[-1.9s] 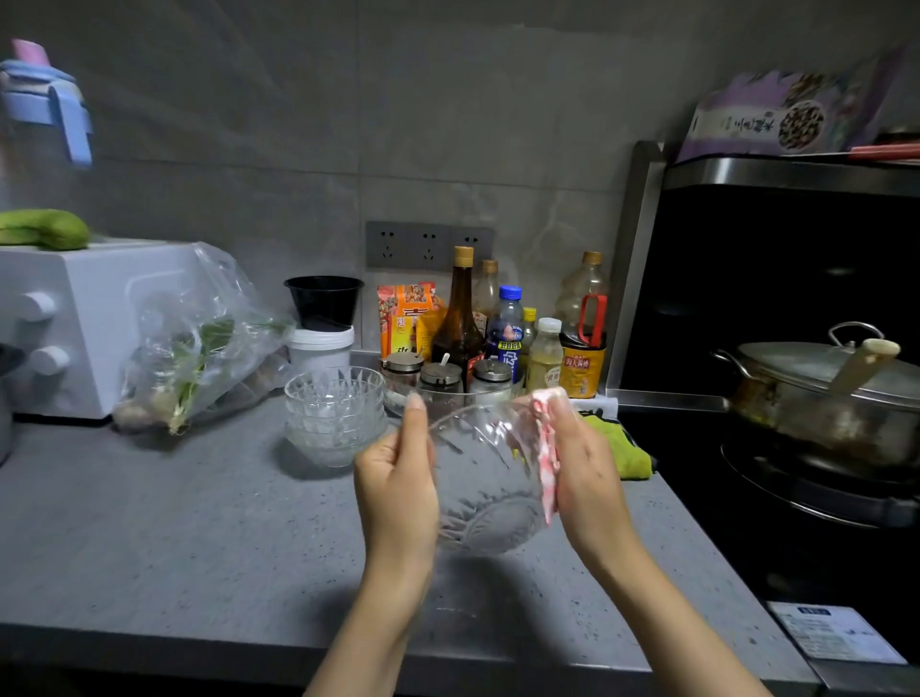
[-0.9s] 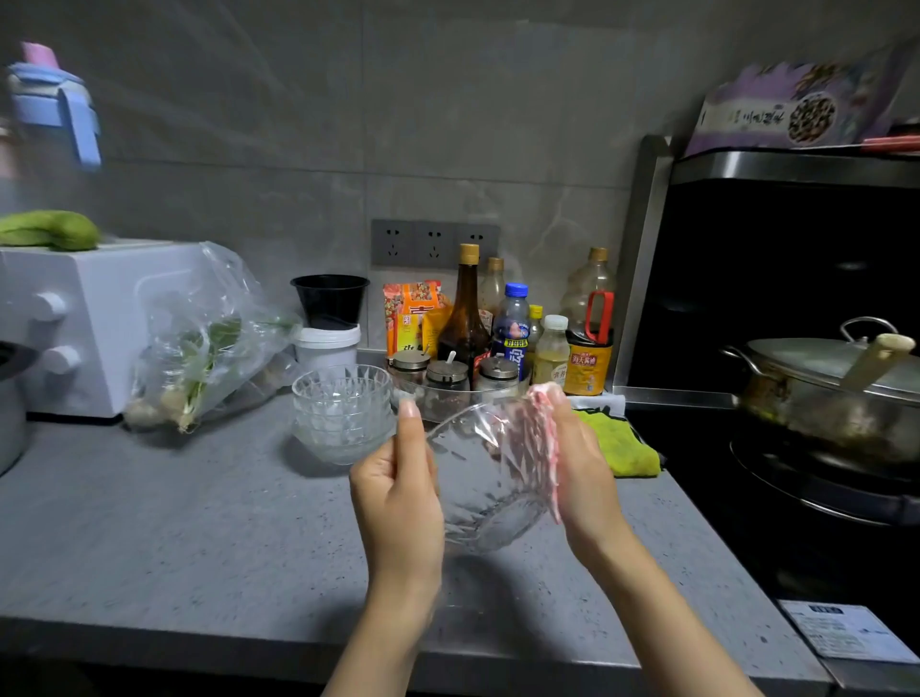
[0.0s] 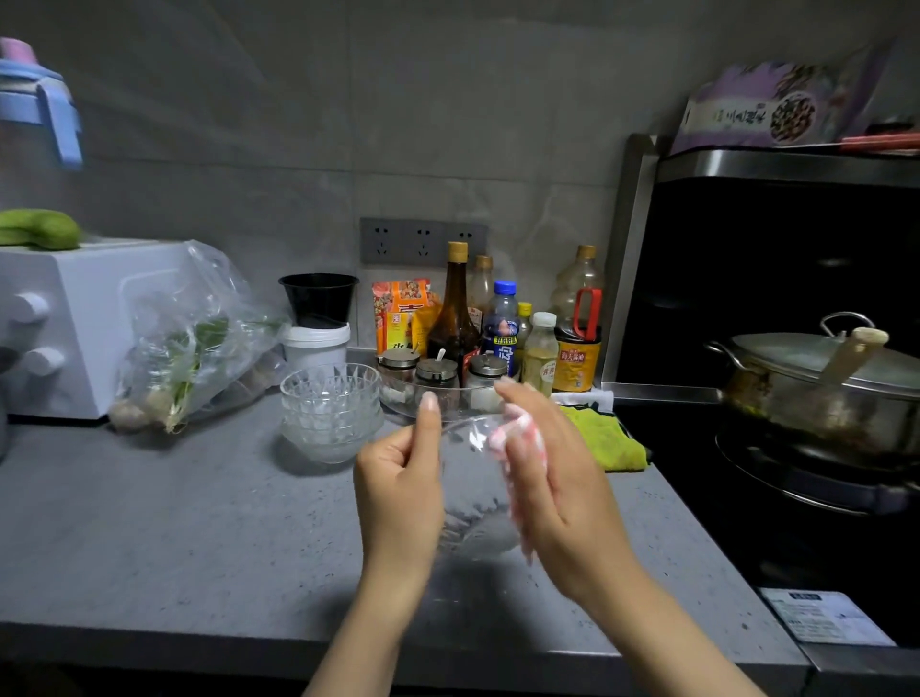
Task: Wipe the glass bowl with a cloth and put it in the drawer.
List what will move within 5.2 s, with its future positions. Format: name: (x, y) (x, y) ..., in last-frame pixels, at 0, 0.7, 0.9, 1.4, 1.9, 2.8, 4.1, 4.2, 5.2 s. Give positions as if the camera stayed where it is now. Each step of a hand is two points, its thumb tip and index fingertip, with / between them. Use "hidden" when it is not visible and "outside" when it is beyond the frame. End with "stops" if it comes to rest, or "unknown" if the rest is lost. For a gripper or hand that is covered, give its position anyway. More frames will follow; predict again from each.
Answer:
clear patterned glass bowl: (474, 486) (476, 498) (483, 488) (515, 501) (484, 505) (490, 503) (504, 499) (503, 499) (496, 515)
pink and white striped cloth: (517, 453) (480, 444) (539, 450) (566, 460) (522, 473) (550, 473) (547, 462) (557, 469) (566, 490)
left hand: (440, 399)/(438, 483) (440, 417)/(461, 498) (414, 417)/(427, 498) (445, 406)/(499, 458) (426, 417)/(445, 504) (411, 431)/(427, 510) (447, 431)/(456, 518) (441, 434)/(444, 520) (426, 446)/(492, 468)
right hand: (511, 430)/(475, 405) (479, 426)/(456, 387) (533, 383)/(485, 407) (543, 390)/(567, 490) (531, 439)/(493, 399) (535, 407)/(494, 413) (549, 417)/(505, 395) (570, 410)/(522, 393) (584, 446)/(536, 480)

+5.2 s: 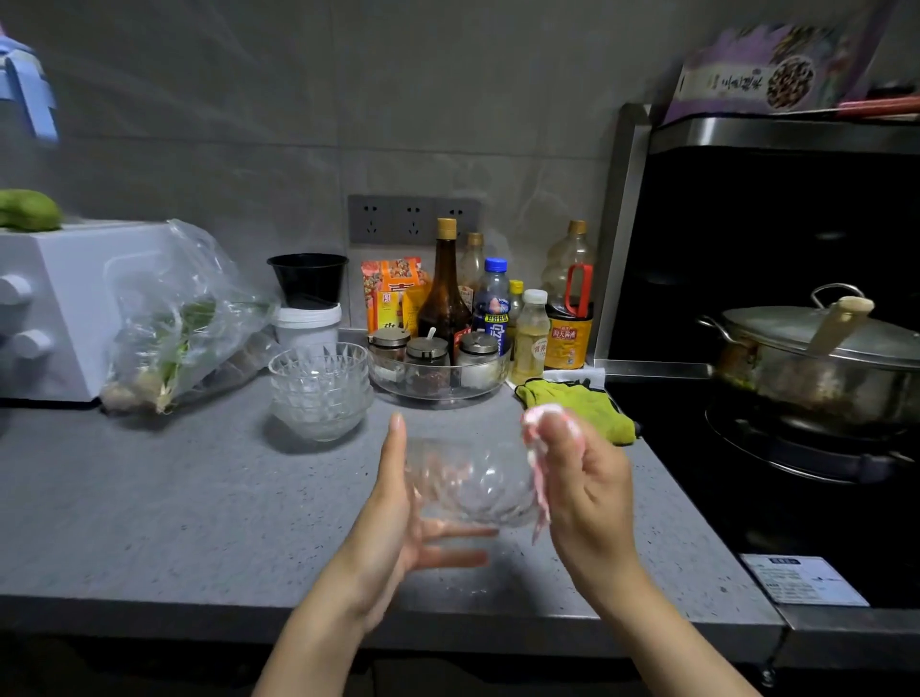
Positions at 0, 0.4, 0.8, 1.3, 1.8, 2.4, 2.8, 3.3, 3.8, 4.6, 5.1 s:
clear patterned glass bowl: (474, 483) (468, 498) (450, 469) (449, 483) (467, 499) (468, 509) (472, 501) (468, 496) (482, 495) (473, 525) (475, 511)
pink and white striped cloth: (540, 457) (499, 476) (451, 503) (506, 468) (482, 529) (500, 515) (455, 539) (442, 539) (465, 535) (502, 529) (485, 537)
left hand: (405, 418)/(474, 440) (427, 466)/(446, 430) (410, 446)/(415, 403) (403, 454)/(408, 404) (422, 472)/(432, 421) (419, 461)/(437, 423) (421, 466)/(432, 434) (420, 463)/(427, 428) (447, 485)/(437, 435) (441, 468)/(452, 439) (431, 460)/(444, 434)
right hand: (557, 413)/(513, 449) (477, 442)/(489, 419) (446, 566)/(433, 492) (546, 514)/(501, 478) (491, 571)/(473, 549) (522, 546)/(492, 531) (477, 582)/(446, 547) (460, 591)/(423, 544) (455, 587)/(430, 544) (525, 609)/(494, 558) (512, 625)/(465, 570)

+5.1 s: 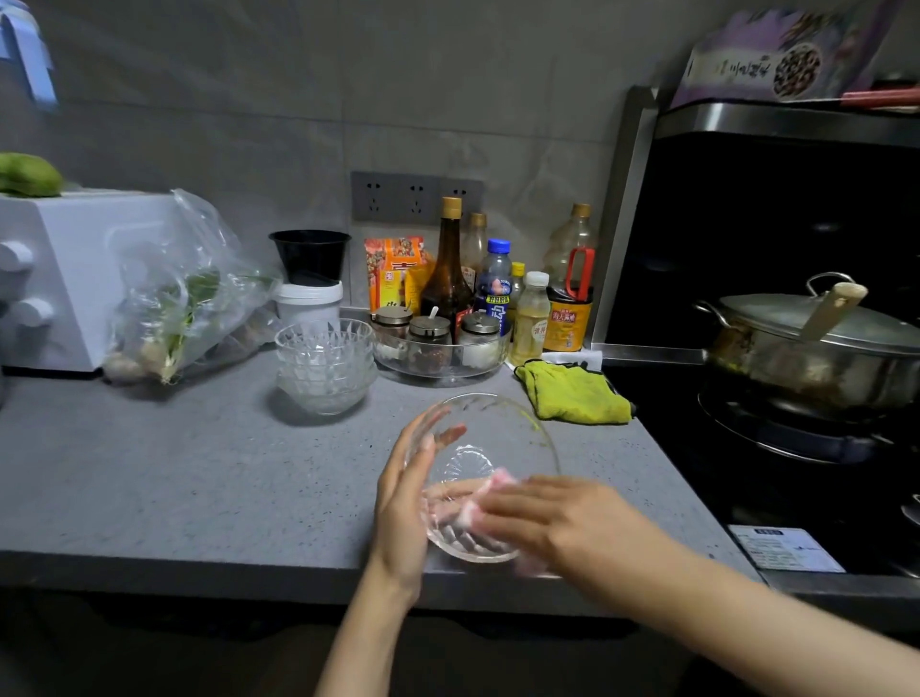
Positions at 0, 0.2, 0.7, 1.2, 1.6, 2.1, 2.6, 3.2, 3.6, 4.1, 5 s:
clear patterned glass bowl: (483, 477) (505, 509) (495, 494) (486, 472) (483, 470) (485, 465) (500, 472) (498, 442) (477, 420) (482, 418) (494, 446)
pink and white striped cloth: (490, 503) (514, 447) (494, 487) (472, 493) (476, 489) (462, 500) (546, 458) (505, 403) (452, 435) (455, 446) (512, 373)
left hand: (441, 428)/(453, 404) (467, 438)/(503, 422) (466, 427)/(485, 415) (445, 417)/(463, 398) (434, 421)/(457, 398) (443, 420)/(462, 400) (458, 416)/(479, 425) (449, 371)/(496, 388) (407, 373)/(470, 382) (402, 372)/(466, 380) (441, 376)/(442, 395)
right hand: (515, 583)/(471, 532) (553, 495)/(503, 460) (557, 602)/(482, 504) (479, 609)/(455, 505) (479, 584)/(464, 504) (466, 549)/(459, 524) (509, 497)/(534, 467) (499, 399)/(477, 350) (477, 450)/(460, 380) (476, 459)/(467, 388) (527, 366)/(495, 366)

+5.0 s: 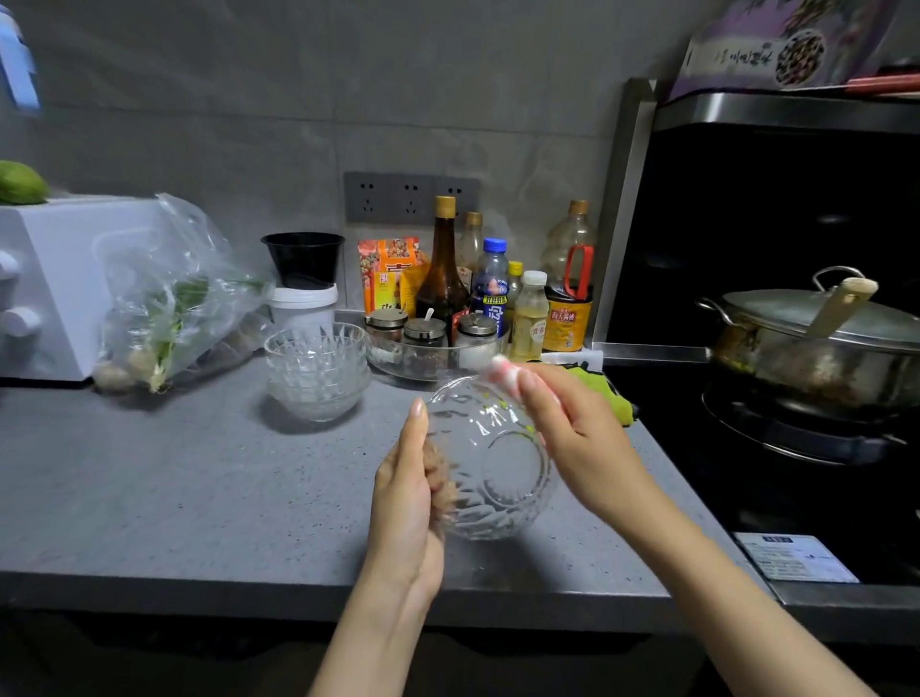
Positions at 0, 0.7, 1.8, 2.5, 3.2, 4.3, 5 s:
clear patterned glass bowl: (484, 457) (494, 476) outside outside outside hidden hidden
pink and white striped cloth: (506, 378) (603, 514) (603, 514) (603, 514) (603, 514) (603, 514) (505, 447)
left hand: (426, 385)/(431, 404) (451, 422)/(446, 477) outside outside outside (584, 506)/(572, 481) (502, 422)/(502, 426)
right hand: (518, 373)/(485, 373) (596, 486)/(586, 447) outside outside outside (618, 544)/(611, 495) (500, 471)/(529, 403)

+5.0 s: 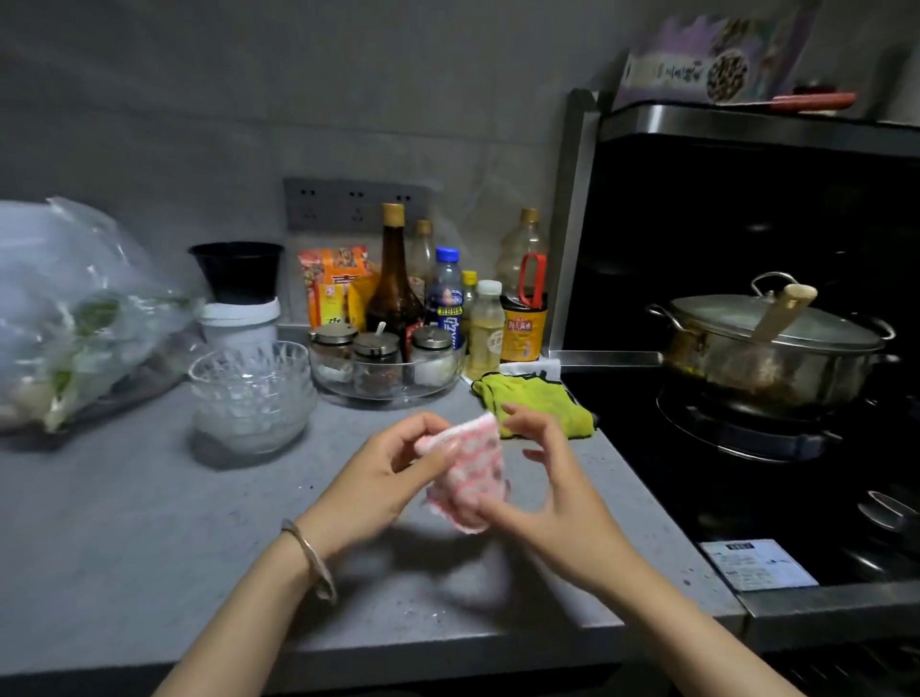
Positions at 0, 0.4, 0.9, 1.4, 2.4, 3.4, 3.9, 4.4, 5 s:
pink and white striped cloth: (466, 471) (368, 462) (348, 437) (377, 435) (531, 370) (516, 392) (463, 429) (521, 421) (493, 408)
clear patterned glass bowl: (250, 382) (250, 382) (250, 382) (261, 381) (387, 363) (479, 444) (449, 444) (453, 442) (452, 463)
left hand: (461, 448)/(461, 452) (348, 434)/(335, 451) (293, 407)/(311, 407) (278, 375)/(264, 344) (358, 341)/(369, 370) (420, 374)/(461, 464) (404, 369)/(448, 450) (347, 375)/(382, 429) (386, 342)/(389, 450)
right hand: (460, 505)/(489, 425) (356, 441)/(373, 440) (323, 408)/(336, 422) (386, 366)/(319, 406) (553, 318)/(505, 297) (519, 345)/(493, 327) (463, 378)/(430, 342) (500, 353)/(475, 378) (497, 341)/(457, 401)

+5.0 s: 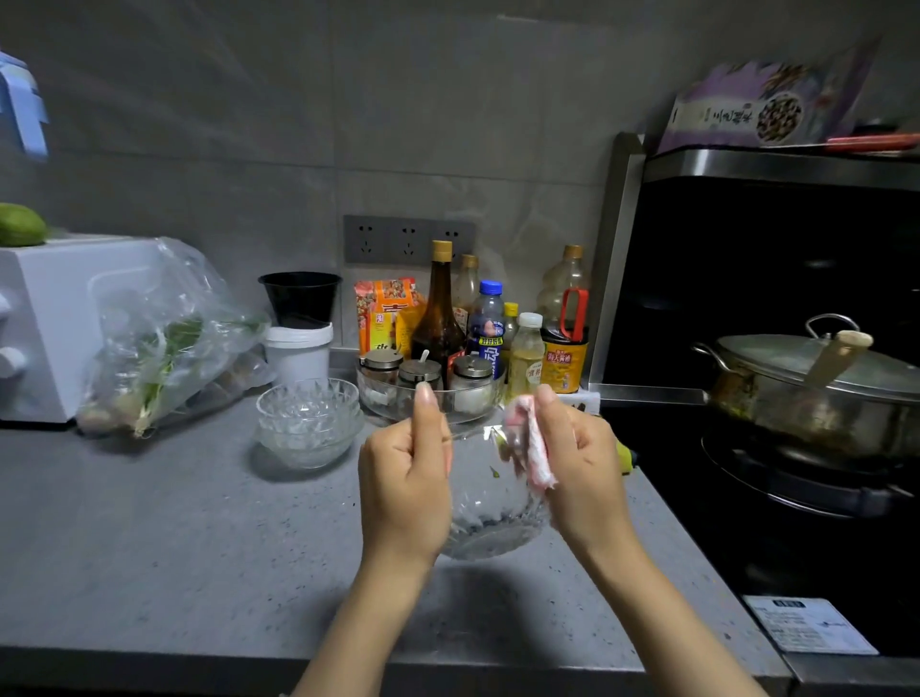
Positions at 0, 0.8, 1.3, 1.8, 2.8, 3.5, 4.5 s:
pink and white striped cloth: (530, 441) (498, 447) (553, 469) (524, 464) (535, 462) (520, 474) (485, 459)
clear patterned glass bowl: (489, 492) (473, 487) (484, 488) (476, 493) (464, 488) (484, 508) (460, 503)
left hand: (436, 377)/(432, 476) (422, 402)/(446, 493) (406, 409)/(446, 461) (412, 404)/(429, 494) (356, 428)/(397, 479) (453, 407)/(437, 501) (391, 431)/(422, 521)
right hand: (535, 379)/(496, 434) (509, 396)/(466, 382) (535, 399)/(519, 463) (540, 417)/(492, 400) (528, 400)/(495, 407) (511, 400)/(502, 483) (495, 413)/(455, 411)

